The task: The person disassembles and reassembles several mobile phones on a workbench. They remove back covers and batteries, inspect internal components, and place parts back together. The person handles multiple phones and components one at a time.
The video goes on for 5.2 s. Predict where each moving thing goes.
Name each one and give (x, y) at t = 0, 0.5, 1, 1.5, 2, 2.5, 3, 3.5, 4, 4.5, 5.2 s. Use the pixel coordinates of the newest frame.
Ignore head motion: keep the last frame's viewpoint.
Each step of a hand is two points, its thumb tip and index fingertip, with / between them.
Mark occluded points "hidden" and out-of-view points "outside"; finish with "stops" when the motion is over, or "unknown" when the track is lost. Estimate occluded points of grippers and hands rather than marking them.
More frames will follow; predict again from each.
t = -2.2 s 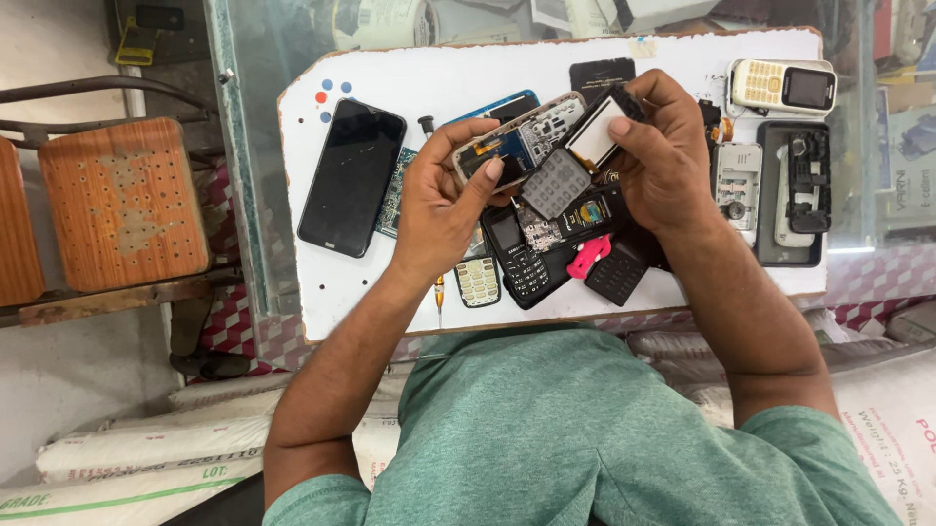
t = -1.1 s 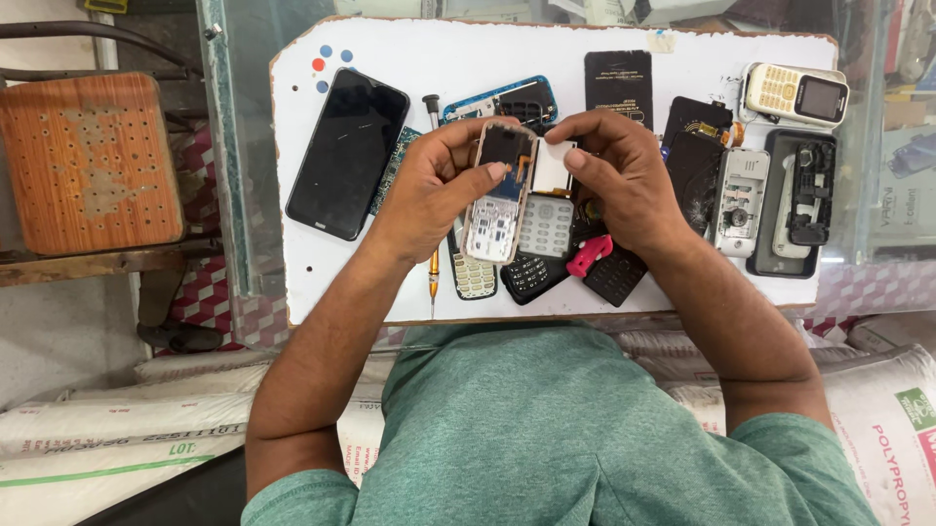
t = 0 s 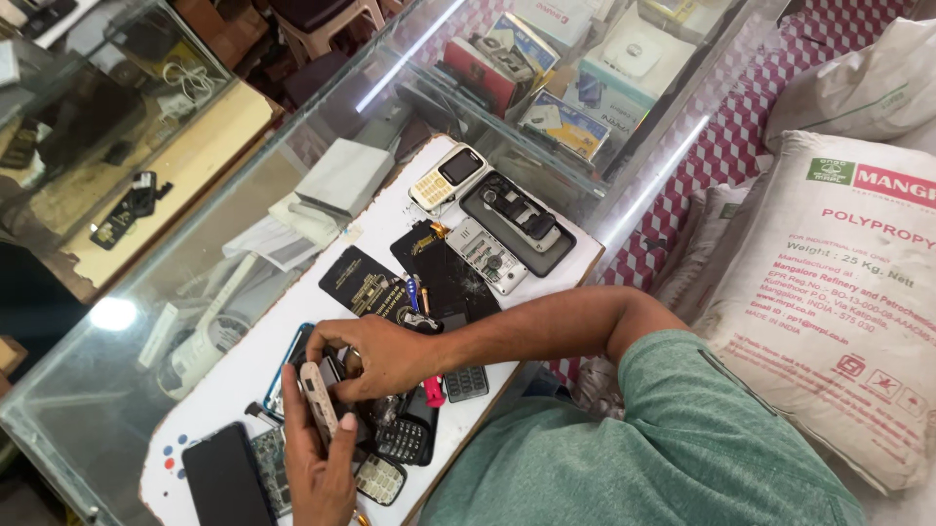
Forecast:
beige phone body with circuit board: (320, 405) (321, 397) (331, 405) (308, 408) (316, 388) (311, 386) (311, 386) (311, 388) (307, 392) (307, 389) (316, 395)
black phone front cover with keypad: (338, 383) hidden hidden hidden (304, 395) (303, 390) (304, 390) (302, 392) (299, 395) (299, 386) (310, 390)
left hand: (347, 412)/(289, 368) (354, 406)/(299, 368) (342, 408)/(309, 369) (327, 407)/(287, 378) (326, 413)/(292, 371) (327, 412)/(277, 373) (321, 415)/(275, 376) (312, 408)/(285, 366) (317, 406)/(285, 369) (311, 413)/(295, 381) (311, 426)/(296, 397)
right hand: (340, 397)/(318, 364) (342, 396)/(312, 351) (336, 374)/(295, 355) (372, 455)/(268, 377) (376, 424)/(277, 358) (352, 405)/(282, 353) (347, 399)/(282, 346) (339, 410)/(284, 344) (342, 419)/(282, 346) (325, 400)/(291, 353) (337, 378)/(318, 360)

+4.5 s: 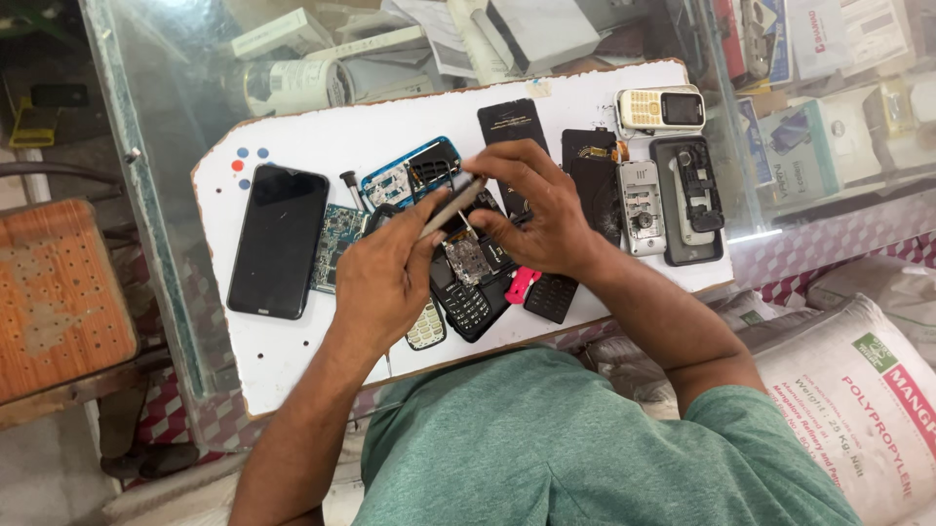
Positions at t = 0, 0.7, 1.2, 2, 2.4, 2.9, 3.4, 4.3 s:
beige phone body with circuit board: (452, 207) (462, 220) (451, 224) (450, 239) (452, 254) (460, 244) stops
black phone front cover with keypad: (446, 200) (459, 212) (447, 213) hidden hidden hidden (461, 235) hidden
left hand: (438, 234)/(441, 192) (437, 246)/(439, 208) (423, 249)/(418, 218) (432, 258)/(426, 215) (424, 247)/(444, 220) (444, 265)/(443, 238) (433, 261)/(431, 240) (439, 261)/(436, 244)
right hand: (463, 232)/(466, 161) (496, 219)/(485, 188) (494, 235)/(480, 182) (481, 268)/(477, 223) (479, 275)/(472, 245) (482, 258)/(475, 226) (487, 265)/(481, 226) (482, 254)/(486, 234)

